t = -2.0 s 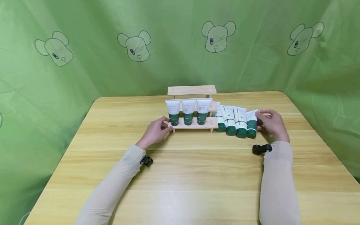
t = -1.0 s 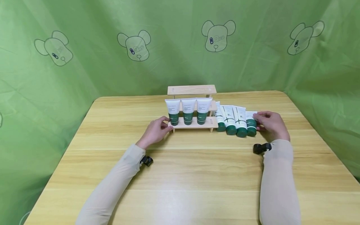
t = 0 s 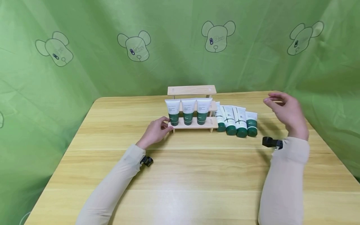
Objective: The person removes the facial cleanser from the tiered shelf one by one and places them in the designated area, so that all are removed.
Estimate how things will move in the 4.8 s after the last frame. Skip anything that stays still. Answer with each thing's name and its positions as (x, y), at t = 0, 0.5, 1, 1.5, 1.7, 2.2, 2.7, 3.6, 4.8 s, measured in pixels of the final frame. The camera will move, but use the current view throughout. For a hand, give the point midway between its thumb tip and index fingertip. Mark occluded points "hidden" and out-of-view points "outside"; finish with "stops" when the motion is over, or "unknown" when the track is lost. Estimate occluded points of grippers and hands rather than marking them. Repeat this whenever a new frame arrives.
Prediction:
white and green cleanser tube: (202, 111) (202, 111) (202, 111) (202, 111) (202, 111) (202, 111) (202, 111) (205, 111) (251, 101)
right hand: (272, 97) (272, 93) (268, 89) (252, 89) (246, 90) (230, 95) (217, 100) (215, 103) (269, 91)

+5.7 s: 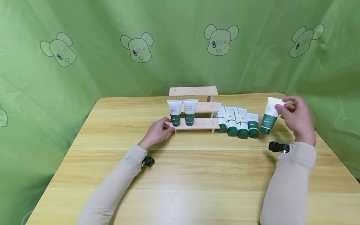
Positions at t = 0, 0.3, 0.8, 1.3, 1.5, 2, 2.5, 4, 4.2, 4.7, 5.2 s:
white and green cleanser tube: (271, 116) (270, 119) (266, 122) (265, 125) stops
right hand: (284, 103) (282, 106) (279, 109) (277, 113) (277, 114) (277, 117) (276, 120) (263, 92) (262, 88) (244, 86) (219, 93)

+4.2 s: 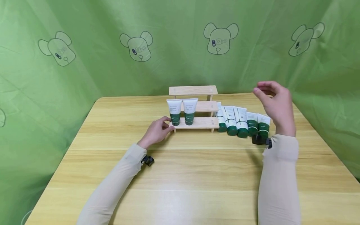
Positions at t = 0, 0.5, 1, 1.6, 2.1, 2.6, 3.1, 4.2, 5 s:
white and green cleanser tube: (190, 112) (190, 112) (190, 112) (189, 112) (190, 111) (196, 110) (210, 104) (253, 97) (279, 106)
right hand: (262, 87) (244, 85) (219, 92) (199, 102) (201, 103) (206, 99) (221, 93) (270, 88) (298, 94)

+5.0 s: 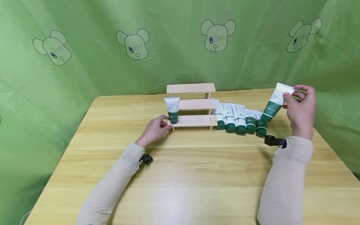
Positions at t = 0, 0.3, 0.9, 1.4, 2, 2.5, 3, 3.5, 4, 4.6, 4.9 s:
white and green cleanser tube: (276, 103) (280, 106) (276, 117) (274, 123) (272, 126) stops
right hand: (295, 91) (297, 94) (288, 104) (287, 111) (286, 116) (285, 119) (285, 114) (282, 96) (268, 80) (235, 78) (218, 84)

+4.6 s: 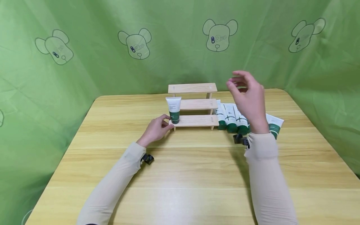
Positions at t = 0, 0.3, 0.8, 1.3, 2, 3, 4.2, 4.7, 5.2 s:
white and green cleanser tube: (174, 111) (174, 111) (174, 111) (174, 111) (174, 110) (187, 108) (241, 84) (273, 88) (293, 102)
right hand: (237, 78) (220, 84) (200, 96) (189, 104) (187, 107) (198, 100) (260, 76) (294, 80) (311, 92)

